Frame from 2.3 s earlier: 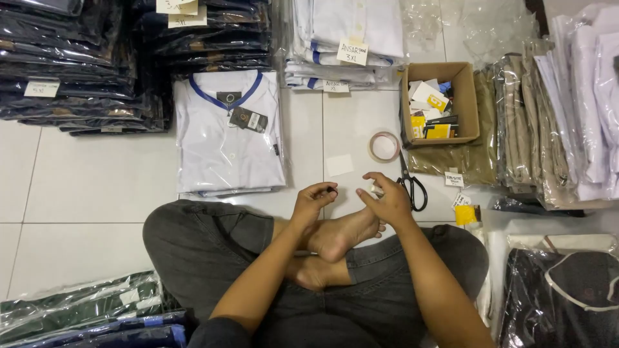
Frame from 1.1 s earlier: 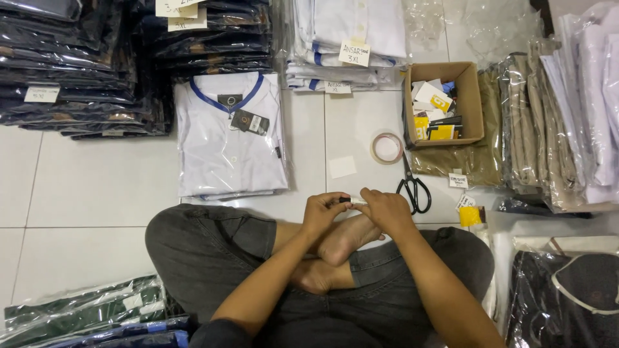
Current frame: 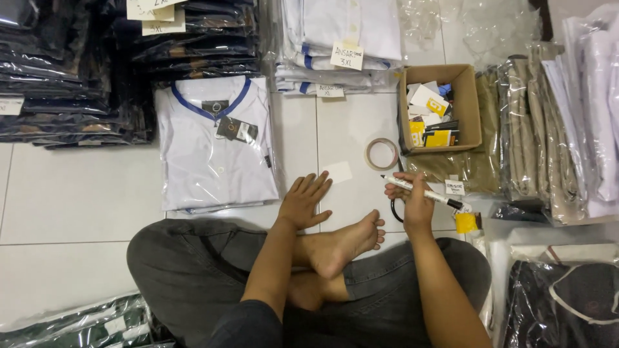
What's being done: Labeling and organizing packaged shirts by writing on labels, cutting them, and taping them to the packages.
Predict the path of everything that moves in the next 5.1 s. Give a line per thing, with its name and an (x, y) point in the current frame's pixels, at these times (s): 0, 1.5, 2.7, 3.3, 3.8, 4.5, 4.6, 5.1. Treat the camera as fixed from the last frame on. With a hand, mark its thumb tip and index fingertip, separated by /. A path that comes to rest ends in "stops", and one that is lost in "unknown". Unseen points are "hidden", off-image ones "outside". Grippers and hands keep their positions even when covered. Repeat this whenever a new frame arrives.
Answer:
black marker cap: (455, 204) (444, 212) (446, 206) stops
right hand: (424, 172)/(396, 175) (386, 185)/(389, 183) (386, 187)/(386, 184) stops

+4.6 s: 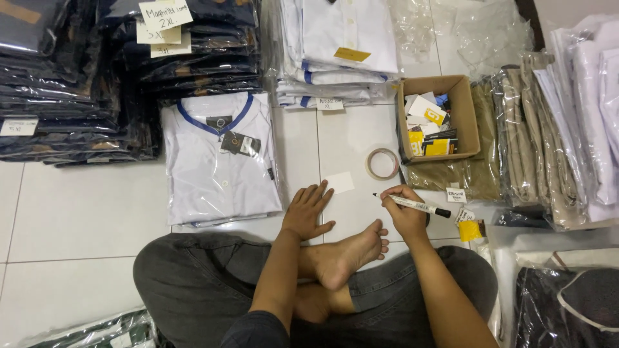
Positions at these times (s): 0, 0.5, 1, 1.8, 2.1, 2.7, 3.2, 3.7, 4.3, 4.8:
white marker pen: (411, 204) (411, 203) (410, 202) (423, 172) (376, 170) (368, 175) stops
black marker cap: (442, 213) (441, 212) (441, 210) (464, 179) (405, 180) (396, 180) (395, 172) stops
right hand: (383, 198)/(383, 196) (383, 198)/(382, 194) (382, 197)/(381, 195) (397, 158)/(392, 167) (361, 159)/(358, 164) (354, 164)/(349, 169) (353, 163)/(349, 168) (344, 182)/(346, 176) stops

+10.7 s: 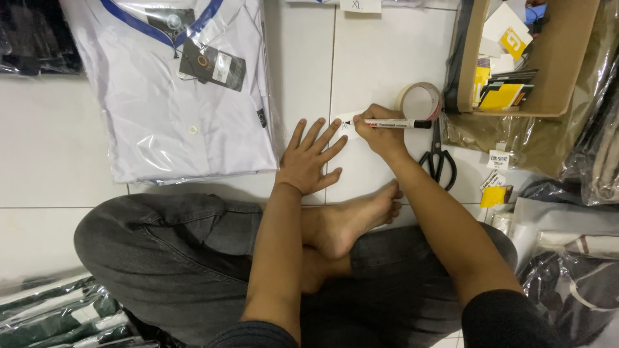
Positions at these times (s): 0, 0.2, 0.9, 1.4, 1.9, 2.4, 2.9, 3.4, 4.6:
black marker cap: (423, 124) (425, 125) (423, 122) (438, 124) (433, 124) (431, 126) (424, 127) (425, 127) (429, 122)

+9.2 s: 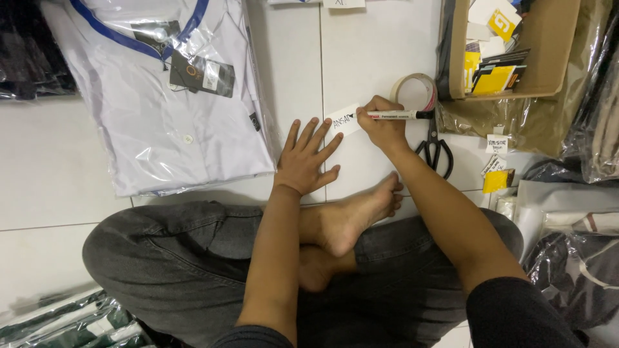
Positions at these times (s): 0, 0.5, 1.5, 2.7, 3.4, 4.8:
white marker pen: (392, 115) (389, 116) (390, 115) (387, 115) (383, 127) (379, 127)
black marker cap: (425, 115) (422, 114) (423, 115) (422, 114) (419, 132) (412, 131)
small white paper label: (344, 120) (344, 120) (340, 119) (335, 128) stops
left hand: (339, 164)/(344, 133) (339, 165)/(344, 133) (341, 163)/(343, 133) (338, 167)/(330, 137) (338, 168)/(346, 135) (338, 168)/(346, 136)
right hand: (359, 111)/(369, 121) (358, 114)/(367, 121) (358, 112)/(364, 116) (355, 116)/(361, 122) (352, 123)/(355, 118) (349, 122)/(355, 128)

